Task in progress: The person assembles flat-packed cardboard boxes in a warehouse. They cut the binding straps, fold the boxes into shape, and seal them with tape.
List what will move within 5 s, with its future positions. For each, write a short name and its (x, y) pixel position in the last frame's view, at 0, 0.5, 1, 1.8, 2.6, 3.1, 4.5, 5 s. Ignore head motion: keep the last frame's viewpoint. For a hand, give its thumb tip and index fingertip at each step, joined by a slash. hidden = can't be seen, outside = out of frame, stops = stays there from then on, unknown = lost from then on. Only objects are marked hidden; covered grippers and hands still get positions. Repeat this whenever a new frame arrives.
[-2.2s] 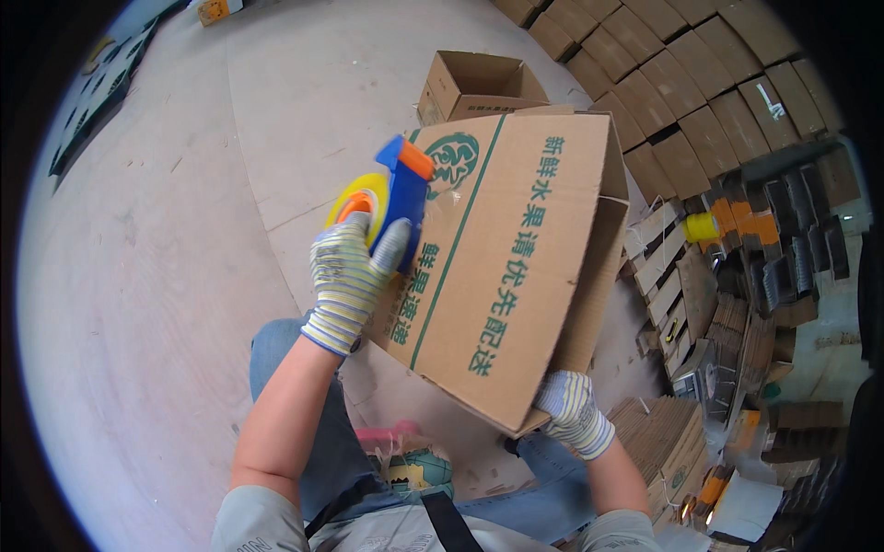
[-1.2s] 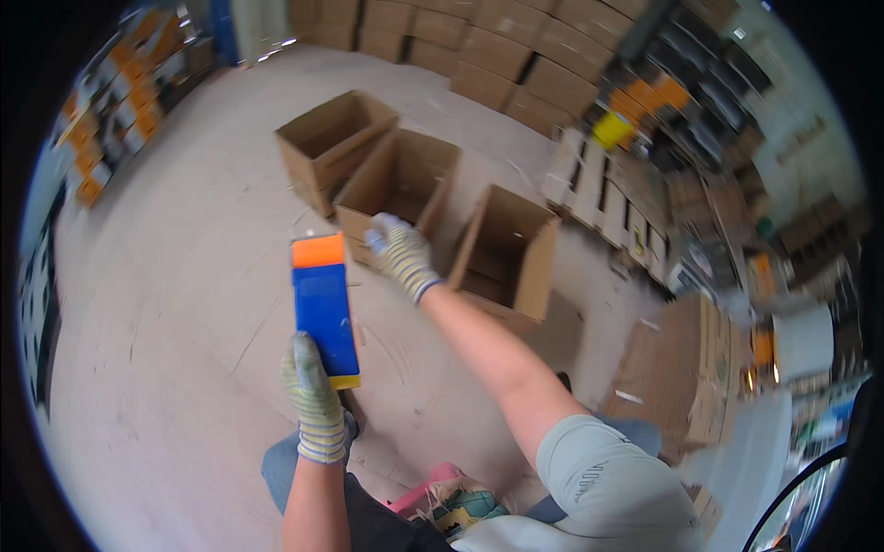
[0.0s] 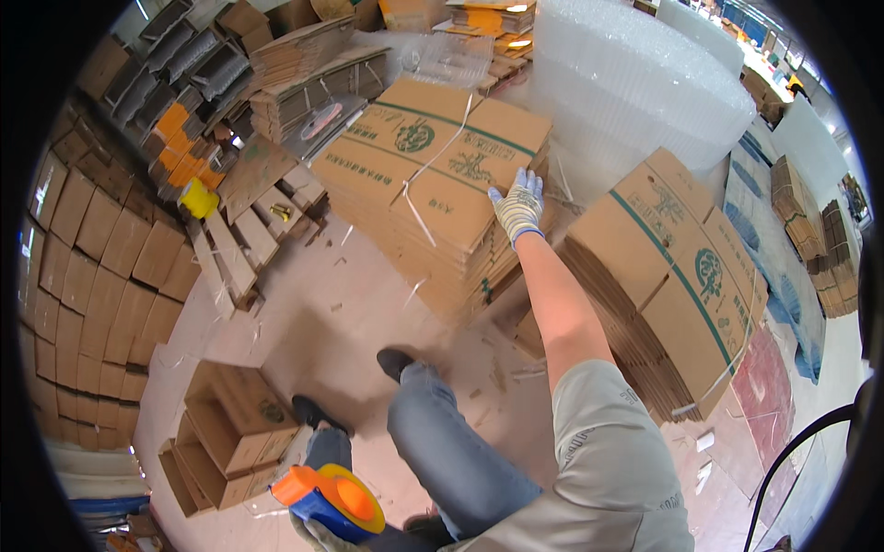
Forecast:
blue and orange tape dispenser: (331, 502) (318, 403) (321, 540) (305, 452) (330, 464) (346, 501) (207, 473) (299, 447)
cardboard box with green print: (431, 149) (425, 174) (390, 197) (372, 236) (348, 447) (336, 451) (334, 431) (344, 443)
left hand: (317, 528)/(290, 510) (330, 439)/(308, 434) outside (306, 472)/(291, 450) (390, 473)/(358, 463) (382, 504)/(373, 504) (254, 448)/(233, 448) (333, 460)/(324, 441)
right hand: (491, 189)/(524, 168) (517, 126)/(544, 117) (480, 193)/(507, 168) (402, 257)/(432, 254) (337, 367)/(363, 358) (311, 352)/(330, 345) (346, 465)/(354, 430) (349, 467)/(357, 444)

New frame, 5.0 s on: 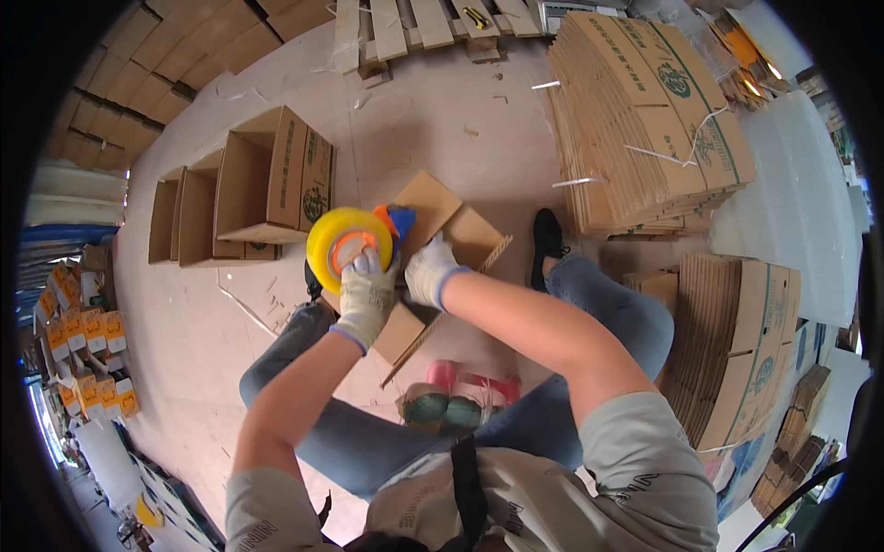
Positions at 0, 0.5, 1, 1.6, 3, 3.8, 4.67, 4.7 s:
blue and orange tape dispenser: (358, 244) (343, 235) (387, 165) (369, 166) (364, 308) (417, 262) (370, 341) (362, 349)
cardboard box with green print: (421, 269) (413, 269) (418, 281) (417, 277) (419, 278) (419, 278) (407, 282) (408, 284)
left hand: (389, 279)/(395, 253) (366, 265)/(372, 252) (452, 186)/(420, 182) (402, 199)/(399, 187) (354, 289)/(355, 302) (409, 261)/(391, 282) (358, 343)/(352, 352) (349, 352)/(346, 361)
right hand: (406, 297)/(426, 277) (432, 220)/(459, 189) (443, 220)/(470, 204) (443, 231)/(461, 199) (387, 223)/(405, 254) (479, 166)/(489, 170) (432, 192)/(447, 179) (434, 191)/(448, 175)

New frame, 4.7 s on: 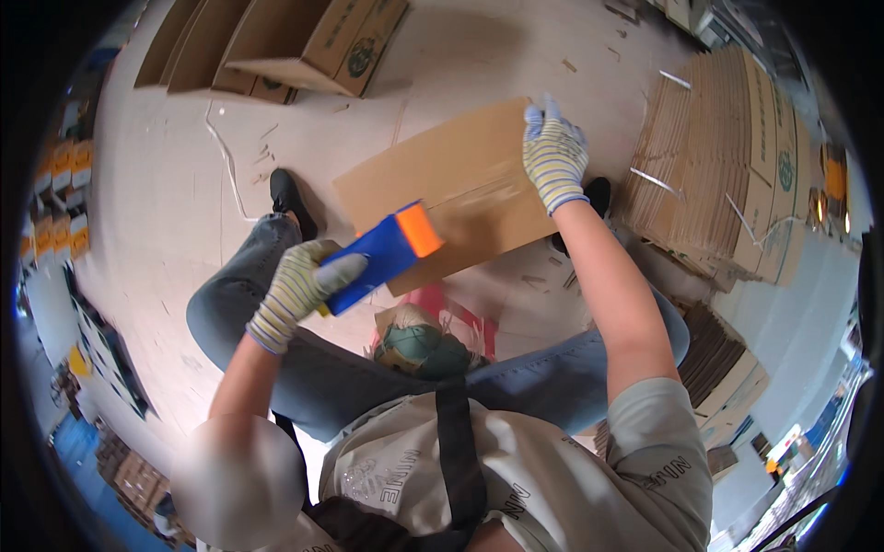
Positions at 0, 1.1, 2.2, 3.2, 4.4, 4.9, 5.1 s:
blue and orange tape dispenser: (377, 258) (341, 247) (335, 277) (343, 183) (264, 154) (300, 156) (361, 153)
cardboard box with green print: (449, 193) (453, 193) (461, 185) (454, 189) (396, 23) (321, 2) (321, 2)
left hand: (363, 260)/(348, 263) (365, 218)/(350, 228) (332, 310)/(311, 266) (388, 162)/(381, 166) (246, 150)/(257, 166) (292, 141)/(298, 159) (346, 138)/(341, 160)
right hand: (530, 111)/(548, 102) (373, 161)/(384, 127) (405, 215)/(405, 194) (515, 170)/(521, 179) (456, 31)/(464, 34) (659, 118)/(686, 124) (727, 228)/(744, 259)

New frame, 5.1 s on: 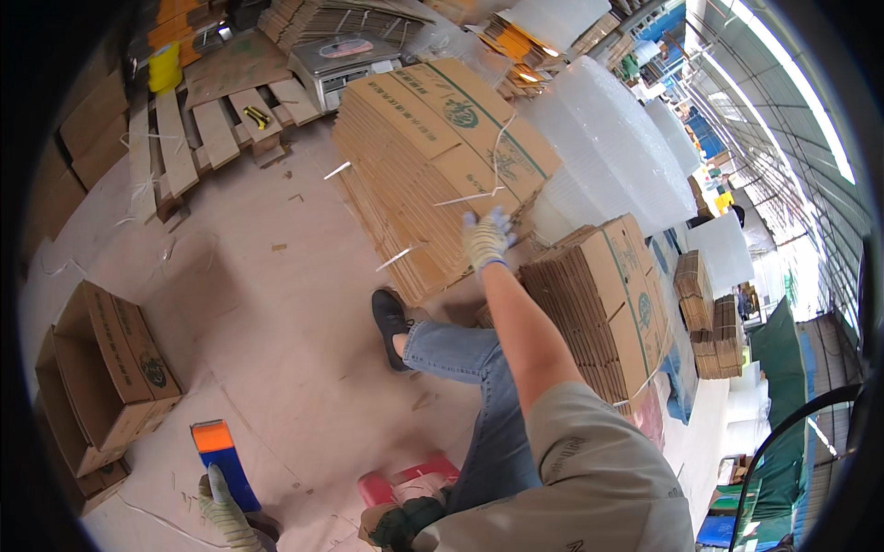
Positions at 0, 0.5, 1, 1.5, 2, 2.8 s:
blue and orange tape dispenser: (225, 466) (229, 450) (222, 473) (217, 494) (213, 515) (175, 523)
cardboard box with green print: (463, 131) (455, 123) (315, 219) (316, 350) (292, 436) (292, 434)
left hand: (208, 468)/(222, 481) (219, 452)/(200, 442) (315, 421)/(302, 395) (342, 436)/(332, 412) (235, 493)/(226, 484) (201, 478)/(188, 481)
right hand: (463, 211)/(500, 205) (417, 172)/(415, 149) (497, 221)/(487, 205) (278, 333)/(296, 320) (308, 335)/(299, 323) (292, 474)/(284, 420)

